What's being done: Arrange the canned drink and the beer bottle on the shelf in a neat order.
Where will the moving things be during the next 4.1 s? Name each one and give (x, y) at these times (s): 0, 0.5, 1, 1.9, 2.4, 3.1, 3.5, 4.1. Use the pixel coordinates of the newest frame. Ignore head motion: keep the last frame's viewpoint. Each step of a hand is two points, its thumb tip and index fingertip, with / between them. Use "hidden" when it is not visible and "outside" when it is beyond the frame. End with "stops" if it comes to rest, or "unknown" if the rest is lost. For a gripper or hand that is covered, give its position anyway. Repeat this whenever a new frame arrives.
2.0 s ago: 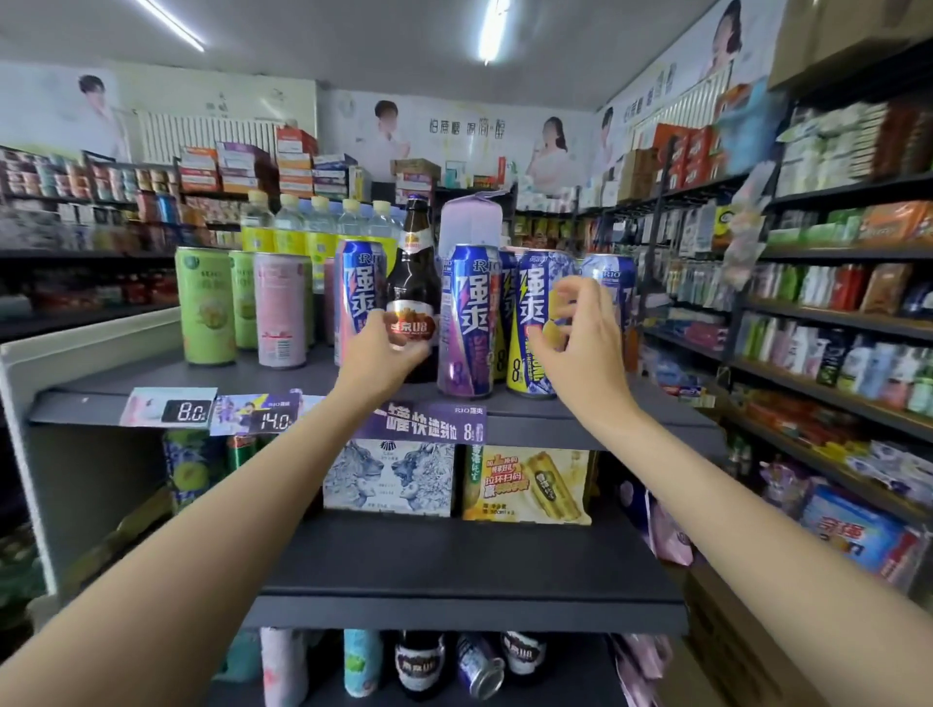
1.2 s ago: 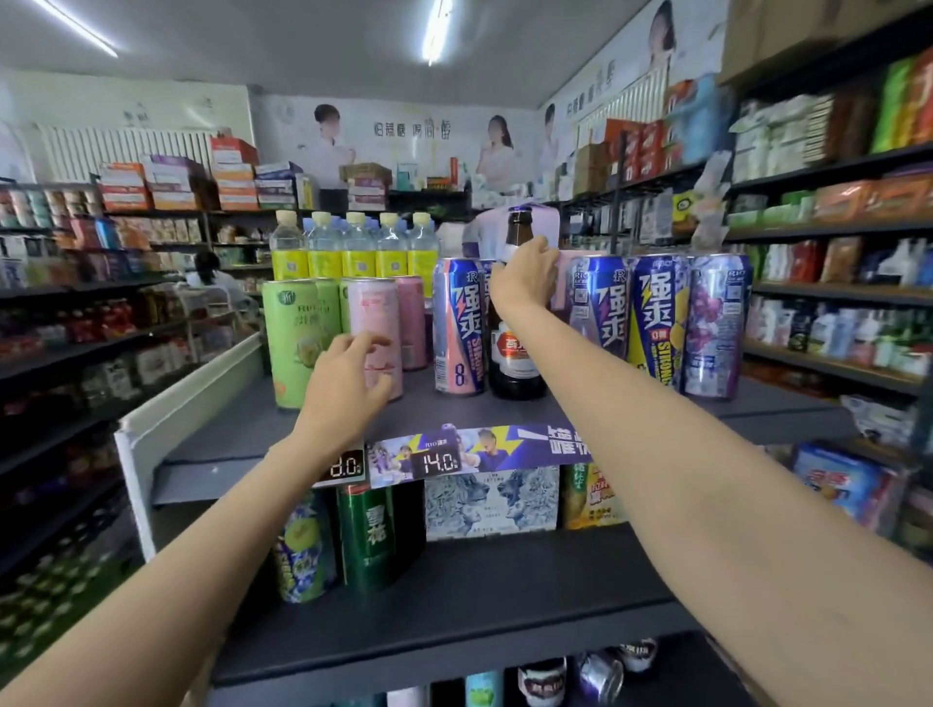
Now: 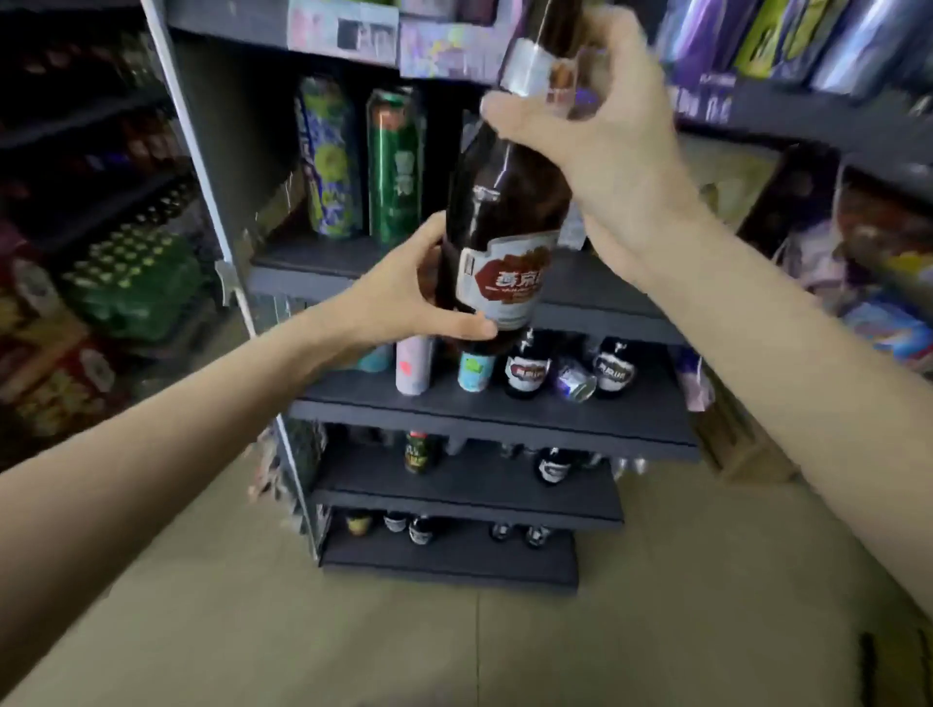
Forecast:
brown beer bottle with blue cap: (509, 211) (465, 517) (475, 561) (464, 531) stops
tall green can with red top: (420, 452) (420, 452) (420, 452) (420, 452) (420, 452) (419, 442) (472, 487) (629, 455)
left hand: (495, 334)/(494, 228) (453, 568)/(450, 503) (429, 551)/(413, 532) (432, 534)/(410, 509) (425, 546)/(430, 532) (435, 459)/(404, 437) (478, 512)/(465, 484) (602, 501)/(614, 440)
right hand: (485, 106)/(541, 44) (455, 521)/(471, 493) (463, 566)/(474, 551) (458, 542)/(473, 514) (472, 557)/(477, 528) (490, 499)/(502, 473) (505, 517)/(517, 487) (630, 476)/(640, 429)

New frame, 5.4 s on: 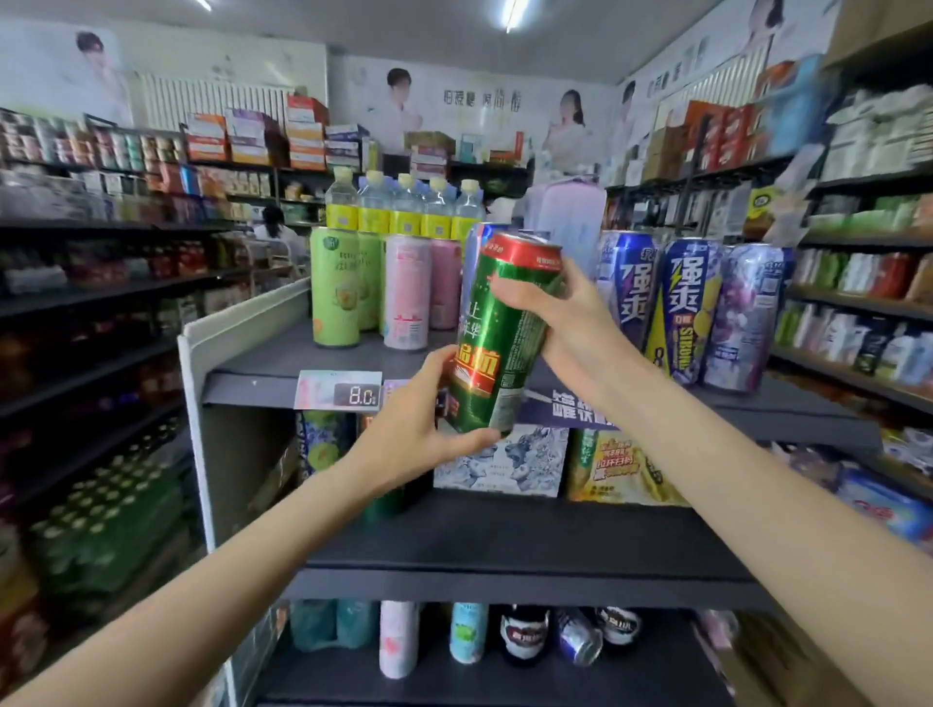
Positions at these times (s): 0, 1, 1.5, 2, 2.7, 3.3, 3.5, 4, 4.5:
tall green can with red top: (500, 335) (444, 531) (465, 487) (461, 480) (573, 488) (524, 535) (516, 514) (474, 478) (499, 470)
tall green Snow beer can: (382, 499) (382, 499) (382, 499) (382, 499) (382, 499) (382, 499) (377, 465) (391, 445) (436, 454)
left hand: (501, 439)/(478, 350) (437, 620)/(408, 529) (380, 545)/(371, 504) (371, 567)/(367, 520) (518, 504)/(522, 470) (463, 551)/(443, 504) (377, 528)/(350, 502) (408, 475)/(353, 454) (451, 492)/(401, 469)
right hand: (487, 299)/(505, 262) (425, 517)/(457, 478) (441, 477)/(481, 434) (432, 515)/(467, 468) (585, 561)/(609, 464) (523, 602)/(545, 523) (493, 566)/(521, 505) (449, 511)/(475, 472) (469, 500)/(498, 464)

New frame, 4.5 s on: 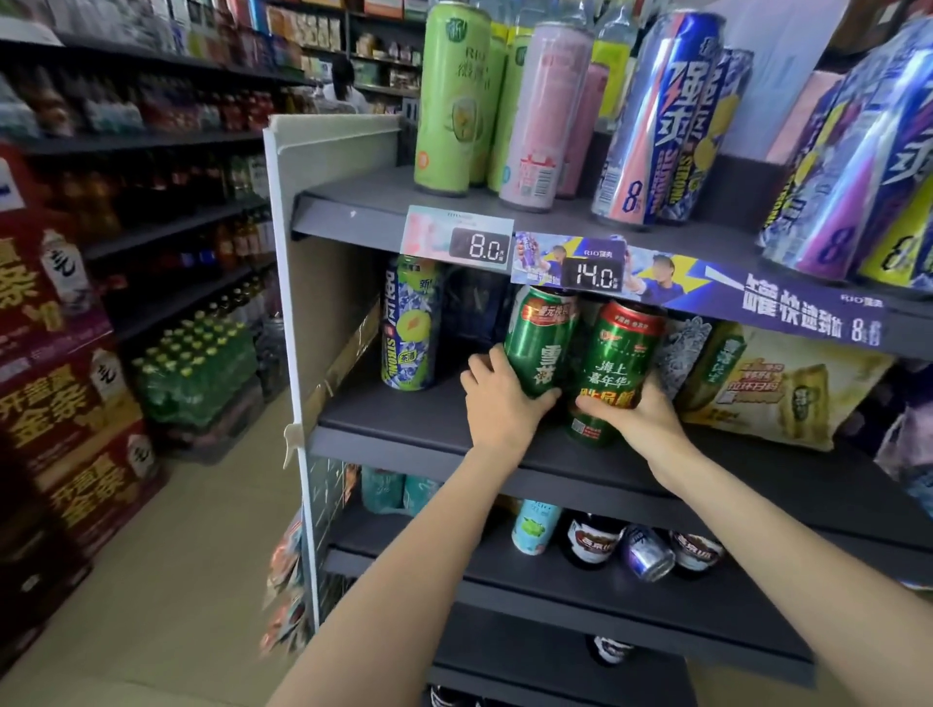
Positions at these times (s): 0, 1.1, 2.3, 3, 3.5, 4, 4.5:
tall green can with red top: (614, 372) (732, 489) (753, 149) (723, 154) (876, 77) (603, 402) (571, 363)
tall green Snow beer can: (538, 343) (495, 345) stops
left hand: (555, 387)/(498, 353) (478, 459)/(485, 421) (600, 203)/(595, 166) (609, 187)/(613, 144) (420, 346)/(432, 326) (416, 419)/(413, 380) (420, 359)/(380, 329)
right hand: (576, 399)/(611, 365) (679, 559)/(719, 480) (724, 170)/(785, 134) (688, 228)/(738, 152) (766, 166)/(855, 85) (569, 472)/(607, 391) (523, 403)/(575, 363)

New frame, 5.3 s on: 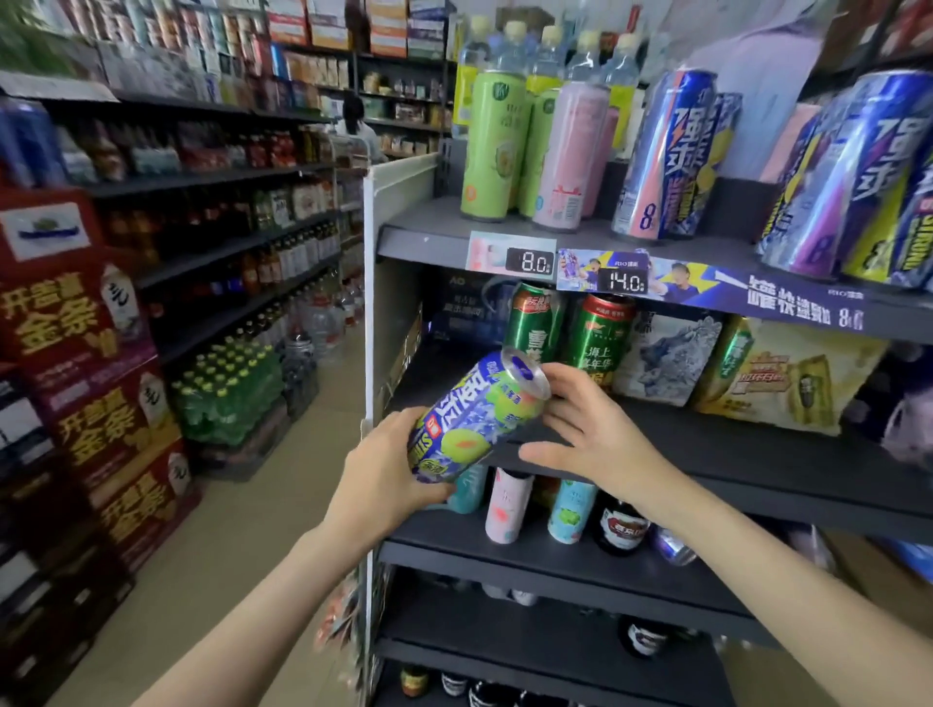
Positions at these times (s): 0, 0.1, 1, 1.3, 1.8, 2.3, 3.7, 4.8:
tall green can with red top: (598, 340) (598, 340) (598, 340) (598, 340) (598, 340) (598, 340) (571, 353) (539, 350)
tall green Snow beer can: (532, 324) (532, 324) (532, 324) (532, 324) (532, 324) (525, 343) (480, 339) (459, 343)
blue and lime-green cocktail can: (475, 417) (501, 414) (801, 164) (713, 177) (706, 167) (711, 168) (711, 168) hidden
left hand: (455, 486)/(440, 411) (473, 489)/(464, 404) (619, 210)/(628, 193) (603, 232)/(609, 223) (557, 271)/(568, 255) (540, 387)/(497, 352) (488, 395)/(454, 359) (628, 568)/(614, 545)
right hand: (518, 454)/(528, 371) (511, 448)/(534, 358) (853, 66)/outside (714, 99)/(777, 60) (733, 138)/(786, 41) (596, 404)/(626, 374) (545, 412)/(582, 387) (734, 596)/(760, 569)

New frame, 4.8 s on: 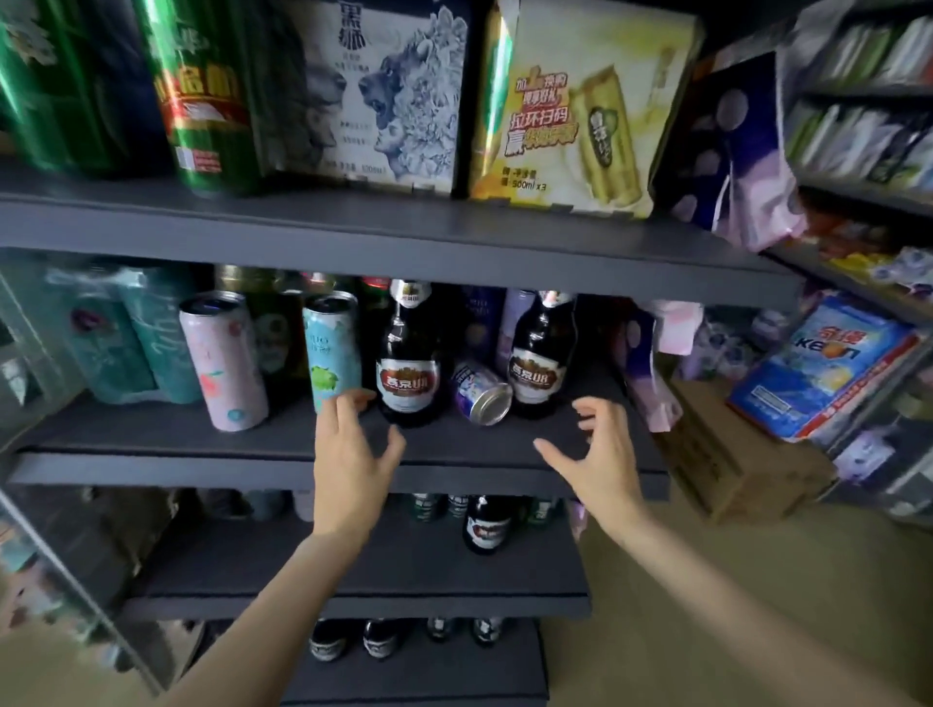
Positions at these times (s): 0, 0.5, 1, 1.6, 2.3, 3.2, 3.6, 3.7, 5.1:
brown beer bottle with blue cap: (541, 357) (543, 354) (573, 382) (555, 590) (430, 681) (414, 655) stops
brown beer bottle with orange cap: (329, 638) (329, 638) (329, 638) (329, 638) (329, 638) (324, 633) (337, 617) (340, 609) (340, 573)
left hand: (391, 426)/(370, 398) (399, 455)/(373, 420) (398, 454)/(370, 420) (366, 584)/(368, 560) (376, 661)/(351, 623) (341, 642)/(305, 621) (353, 624)/(322, 606) (357, 617)/(325, 599) (386, 654)/(366, 614)
right hand: (536, 440)/(569, 403) (511, 384)/(566, 349) (540, 410)/(578, 358) (520, 653)/(551, 557) (410, 698)/(439, 655) (395, 666)/(429, 630) stops

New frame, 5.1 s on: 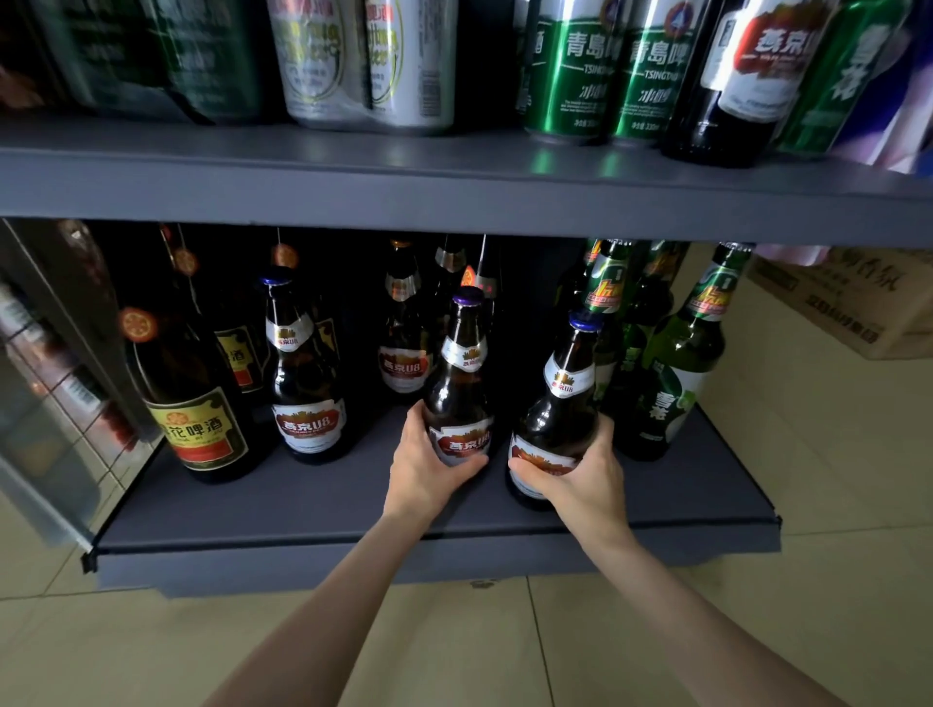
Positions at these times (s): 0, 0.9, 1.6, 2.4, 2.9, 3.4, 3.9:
brown beer bottle with blue cap: (459, 396) (410, 368) (405, 356) (422, 353) stops
brown beer bottle with blue cap: (555, 420) (553, 417) (482, 399) (468, 395) stops
brown beer bottle with blue cap: (751, 66) (751, 66) (751, 66) (751, 66) (751, 66) outside (474, 405)
left hand: (486, 458)/(440, 402) (437, 422)/(384, 380) (431, 406)/(383, 369) (404, 425)/(411, 386) (657, 16)/outside (438, 205)/(463, 148) (258, 421)/(269, 385)
right hand: (508, 463)/(567, 405) (506, 464)/(562, 406) (446, 448)/(496, 392) (501, 466)/(515, 407) outside outside (417, 496)/(482, 340)

